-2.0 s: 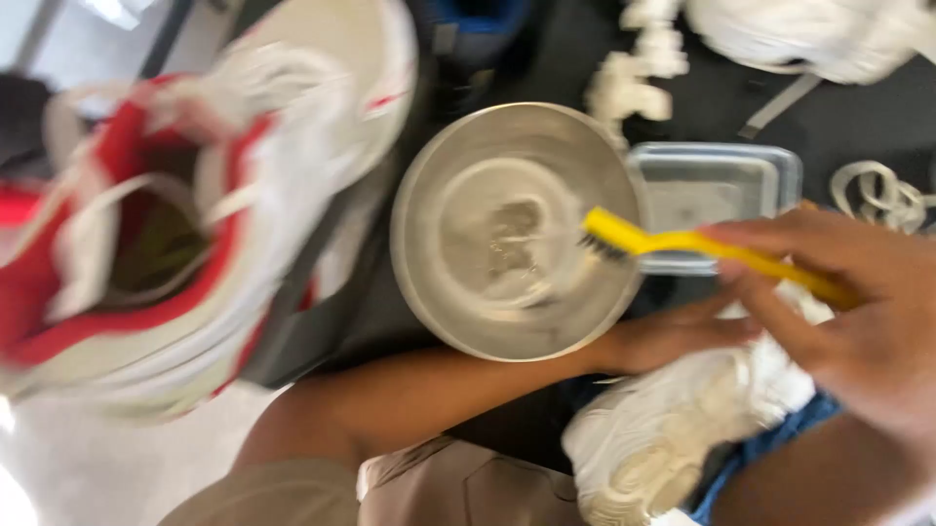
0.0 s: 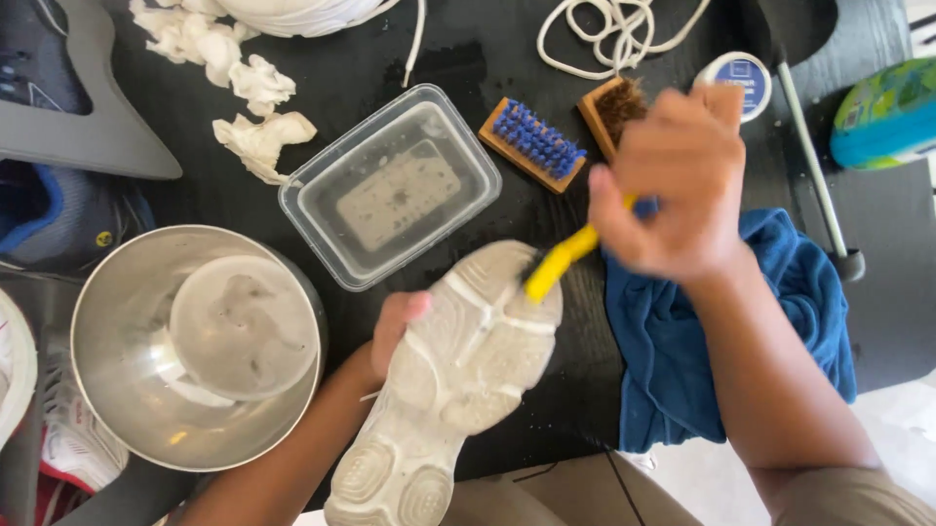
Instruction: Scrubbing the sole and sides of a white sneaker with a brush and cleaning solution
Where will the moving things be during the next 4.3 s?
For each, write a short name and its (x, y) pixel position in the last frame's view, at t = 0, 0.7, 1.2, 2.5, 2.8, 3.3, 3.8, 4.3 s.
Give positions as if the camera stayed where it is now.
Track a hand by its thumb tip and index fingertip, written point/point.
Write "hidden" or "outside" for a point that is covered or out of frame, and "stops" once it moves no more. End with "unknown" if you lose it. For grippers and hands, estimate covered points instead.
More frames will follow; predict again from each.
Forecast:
white sneaker: (446, 383) (438, 392) (442, 386) (443, 380) (433, 399) (431, 407) (431, 404) (419, 417)
yellow-handled scrub brush: (603, 231) (580, 256) (573, 259) (573, 297) (617, 245) (572, 294) (615, 252) (594, 299)
left hand: (428, 312)/(492, 290) (439, 324)/(501, 311) (441, 299)/(493, 318) (437, 290)/(483, 302) (441, 288)/(480, 327) (458, 307)/(489, 348) (459, 311)/(510, 341) (443, 339)/(548, 306)
right hand: (589, 172)/(632, 219) (559, 212)/(611, 254) (555, 211)/(611, 250) (577, 221)/(627, 280) (605, 193)/(657, 250) (564, 226)/(617, 282) (596, 199)/(652, 249) (565, 252)/(627, 284)

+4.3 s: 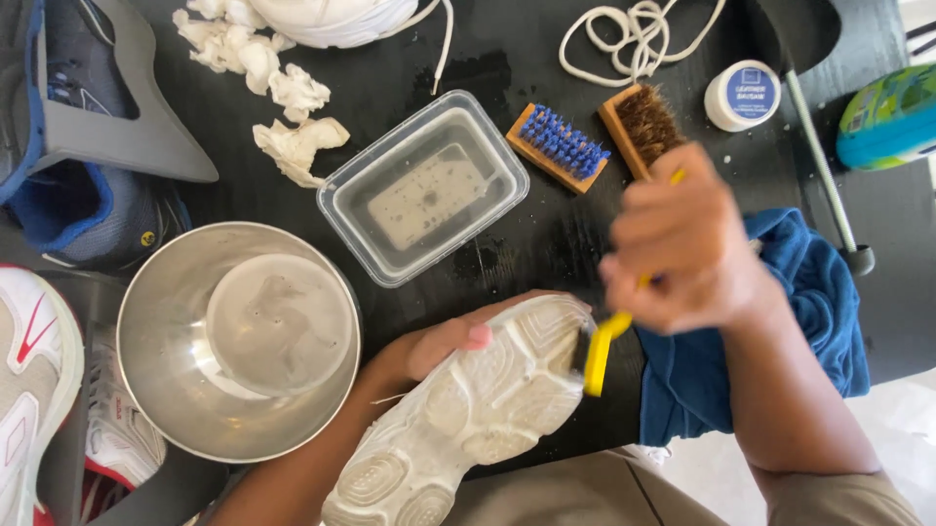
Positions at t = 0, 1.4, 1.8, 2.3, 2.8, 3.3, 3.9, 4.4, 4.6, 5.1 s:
white sneaker: (461, 409) (462, 415) (455, 410) (458, 401) (466, 401) (469, 401) (471, 409) (477, 420) stops
yellow-handled scrub brush: (632, 292) (607, 332) (598, 341) (627, 306) (633, 277) (614, 286) (637, 258) (622, 284) (635, 260) (631, 229)
left hand: (488, 332)/(578, 303) (488, 325)/(547, 302) (478, 322)/(530, 312) (470, 314)/(477, 335) (476, 305)/(510, 327) (488, 309)/(542, 307) (496, 324)/(567, 268) (506, 335)/(569, 284) (506, 327)/(564, 276) (495, 326)/(545, 253)
right hand: (604, 248)/(663, 278) (583, 272)/(637, 305) (577, 285)/(634, 313) (595, 252)/(657, 289) (605, 223)/(624, 241) (608, 231)/(586, 208) (576, 295)/(634, 270) (566, 306)/(617, 295) (575, 290)/(626, 285) (592, 234)/(622, 232)

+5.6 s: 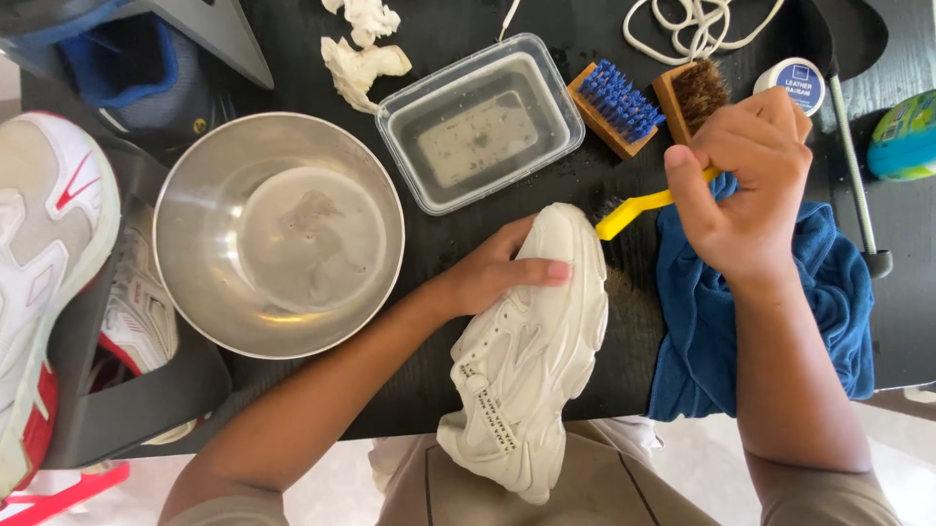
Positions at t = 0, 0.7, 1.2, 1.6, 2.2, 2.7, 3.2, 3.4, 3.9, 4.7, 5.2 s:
white sneaker: (529, 355) (524, 345) (512, 338) (515, 335) (512, 332) (519, 329) (522, 327) (523, 332) (514, 342) stops
yellow-handled scrub brush: (680, 193) (656, 208) (575, 321) (589, 319) (547, 385) (626, 278) (591, 341) (646, 249) (587, 331) (660, 298) (642, 297)
left hand: (564, 268)/(586, 239) (563, 215)/(570, 204) (557, 209)/(549, 223) (553, 206)/(551, 220) (549, 211)/(549, 228) (547, 215)/(553, 224) (551, 217)/(553, 229) (553, 217)/(555, 223) (549, 219)/(549, 230) stops
right hand: (674, 141)/(694, 190) (606, 196)/(649, 229) (550, 296)/(605, 317) (565, 309)/(609, 337) (529, 360)/(584, 371) (585, 275)/(628, 295) (570, 309)/(608, 342) (595, 248)/(666, 269) (568, 299)/(602, 338) (582, 297)/(640, 335) (568, 308)/(635, 334)

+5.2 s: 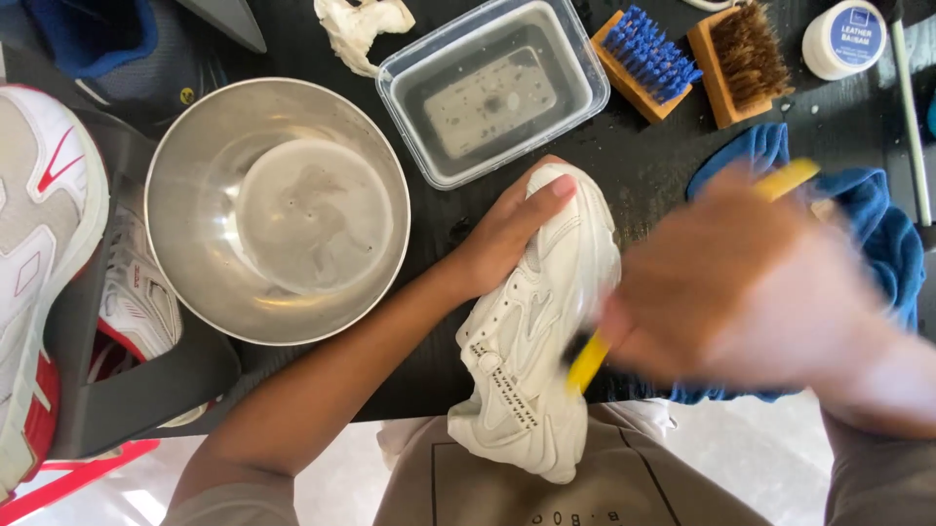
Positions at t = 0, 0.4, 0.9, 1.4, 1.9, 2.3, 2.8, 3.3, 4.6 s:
white sneaker: (538, 324) (535, 326) (541, 328) (593, 398) (566, 410) (498, 399) (468, 379) (489, 368) (575, 327)
yellow-handled scrub brush: (680, 278) (615, 354) (710, 215) (815, 182) (733, 199) (579, 235) (360, 250) (397, 210) (644, 127)
left hand: (568, 183)/(569, 202) (566, 183)/(570, 203) (564, 190)/(579, 198) (599, 273)/(581, 228) (475, 480)/(410, 375) (415, 451)/(355, 383) (385, 369)/(353, 319) (489, 392)/(453, 312) (592, 351)/(492, 306)
right hand: (595, 291)/(670, 318) (568, 332)/(615, 357) (649, 271)/(701, 203) (736, 286)/(797, 160) (718, 220)/(751, 152) (614, 242)/(596, 229) (379, 249)/(362, 240) (406, 221)/(410, 197) (682, 124)/(676, 110)

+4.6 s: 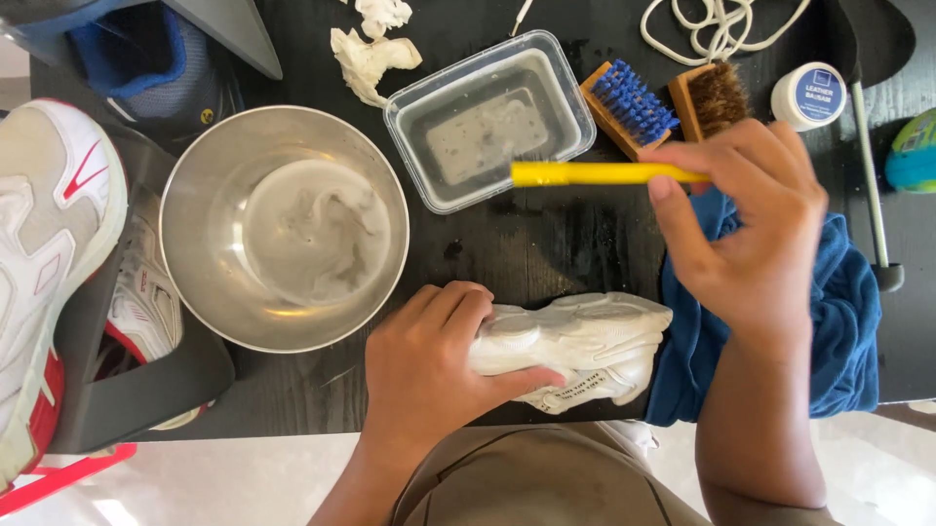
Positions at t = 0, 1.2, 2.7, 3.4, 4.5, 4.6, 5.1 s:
white sneaker: (556, 351) (546, 348) (551, 343) (555, 344) (557, 323) (550, 327) (552, 328)
yellow-handled scrub brush: (622, 174) (685, 330) (593, 372) (648, 355) (670, 300) (628, 311) (626, 286)
left hand: (570, 374)/(481, 327) (531, 365)/(505, 335) (537, 368)/(487, 333) (546, 371)/(492, 331) (551, 357)/(512, 320) (552, 363)/(509, 323) (557, 374)/(508, 329)
right hand: (653, 174)/(649, 161) (673, 340)/(686, 326) (585, 372)/(592, 359) (656, 359)/(669, 353) (669, 247)/(720, 290) (654, 231)/(676, 278) (665, 207)/(692, 259)

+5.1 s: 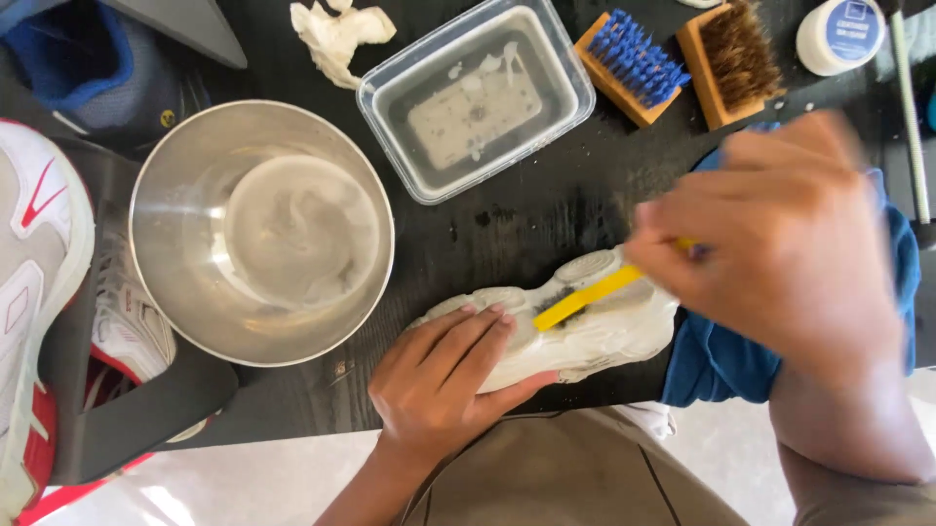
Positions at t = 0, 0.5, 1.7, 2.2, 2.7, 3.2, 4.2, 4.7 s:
white sneaker: (553, 321) (559, 321) (587, 296) (592, 293) (595, 289) (588, 298) (544, 335) (620, 285)
yellow-handled scrub brush: (632, 272) (673, 267) (721, 229) (676, 250) (730, 195) (644, 252) (599, 193) (599, 193)
left hand: (560, 369)/(506, 324) (564, 367)/(509, 324) (526, 308)/(525, 286) (523, 302)/(524, 282) (516, 291)/(522, 278) (509, 312)/(532, 290) (487, 393)/(466, 361) (618, 327)/(614, 248)
right hand: (674, 181)/(705, 238) (705, 177)/(769, 255) (768, 146)/(814, 207) (721, 161)/(774, 214) (778, 117)/(807, 180) (697, 162)/(723, 223) (704, 110)/(688, 112) (720, 109)/(736, 70)

